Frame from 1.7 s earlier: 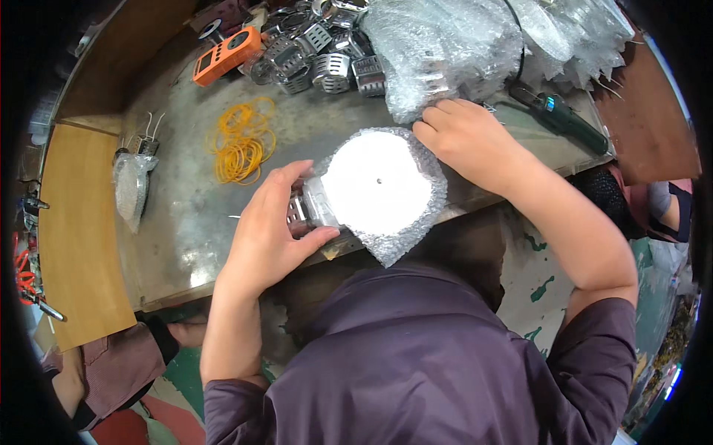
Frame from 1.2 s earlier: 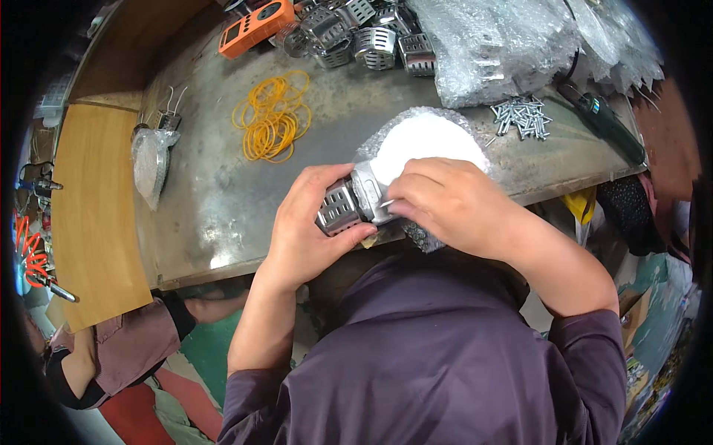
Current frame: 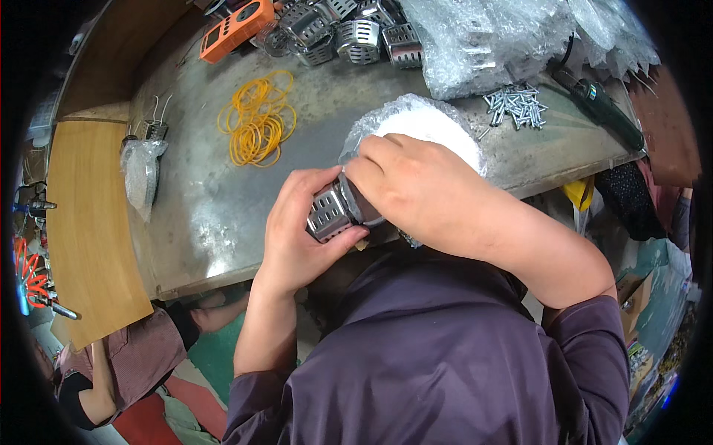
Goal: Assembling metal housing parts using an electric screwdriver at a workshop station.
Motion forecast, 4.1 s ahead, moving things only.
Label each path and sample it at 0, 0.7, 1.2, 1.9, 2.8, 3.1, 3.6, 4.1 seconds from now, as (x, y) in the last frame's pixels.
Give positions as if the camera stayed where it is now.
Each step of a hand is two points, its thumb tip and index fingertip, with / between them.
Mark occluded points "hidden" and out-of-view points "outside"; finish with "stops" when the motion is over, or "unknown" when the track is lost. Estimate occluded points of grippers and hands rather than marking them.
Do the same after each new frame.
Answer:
bubble-wrapped metal disc with perforated housing: (384, 167) (386, 169) (373, 184) (387, 174) (394, 181) (403, 179) (395, 180) (392, 182)
green electric screwdriver: (604, 111) (604, 111) (604, 111) (604, 111) (594, 102) (608, 115) (505, 119) (488, 117)
left hand: (360, 231)/(336, 173) (359, 231)/(333, 179) (356, 228)/(333, 174) (360, 231)/(337, 173) (352, 234)/(327, 179) (363, 230)/(340, 165) (361, 233)/(340, 155) (359, 233)/(340, 154)
right hand: (379, 199)/(371, 175) (364, 197)/(346, 171) (395, 175)/(372, 149) (398, 211)/(404, 199) (617, 132)/(619, 103) (619, 154)/(618, 111) (554, 106)/(521, 61) (539, 97)/(510, 68)

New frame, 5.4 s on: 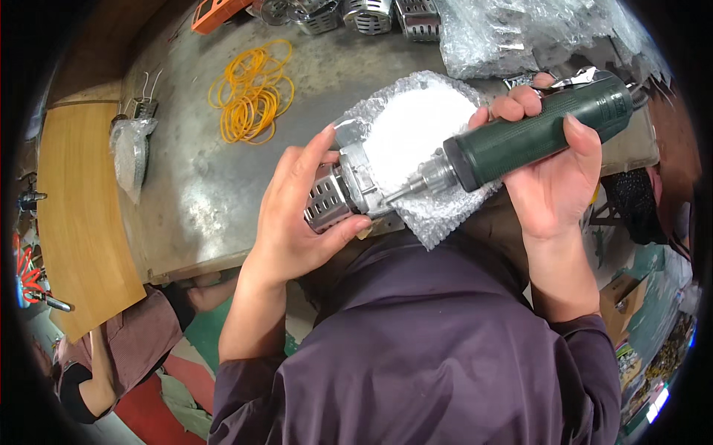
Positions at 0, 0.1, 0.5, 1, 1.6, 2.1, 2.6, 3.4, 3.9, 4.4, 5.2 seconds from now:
bubble-wrapped metal disc with perforated housing: (399, 165) (399, 164) (398, 164) (400, 163) (400, 164) (405, 163) (404, 165) (375, 167) (366, 171) (397, 182) (394, 180)
green electric screwdriver: (524, 136) (527, 129) (516, 129) (512, 131) (511, 131) (512, 115) (505, 117) (569, 116) (591, 139) (503, 121) (495, 123)
left hand: (370, 223)/(329, 129) (364, 220)/(334, 127) (364, 221)/(332, 127) (372, 228)/(318, 129) (370, 224)/(316, 128) (369, 219)/(361, 131) (370, 215)/(356, 121) (323, 214)/(308, 141) (314, 200)/(331, 210) (355, 230)/(321, 158) (359, 234)/(324, 172)
right hand: (579, 121)/(552, 87) (578, 118)/(553, 84) (565, 110)/(541, 88) (558, 113)/(535, 93) (553, 114)/(528, 91) (558, 98)/(529, 76) (550, 95)/(533, 85) (542, 95)/(517, 66) (598, 106)/(572, 81) (539, 95)/(517, 85) (535, 94)/(515, 89)

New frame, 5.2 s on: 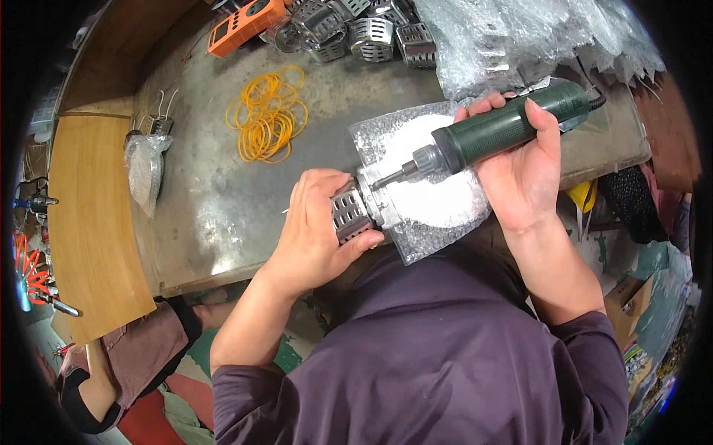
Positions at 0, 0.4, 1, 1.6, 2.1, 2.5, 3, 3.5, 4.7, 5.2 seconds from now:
bubble-wrapped metal disc with perforated housing: (412, 187) (411, 186) (408, 185) (417, 178) (431, 179) (529, 100) (455, 120) (365, 172) (325, 136) (298, 163)
green electric screwdriver: (501, 130) (506, 137) (504, 141) (637, 120) (623, 135) stops
yellow rubber band: hidden hidden hidden hidden hidden hidden hidden hidden (360, 38) (322, 59)
right hand: (534, 103)/(517, 100) (538, 114)/(514, 100) (534, 117)/(514, 109) (618, 155)/(614, 105) (543, 181)/(557, 91) (531, 75)/outside (445, 149)/outside (427, 178)/(398, 138) (364, 48)/(337, 31) (346, 166)/(272, 53)

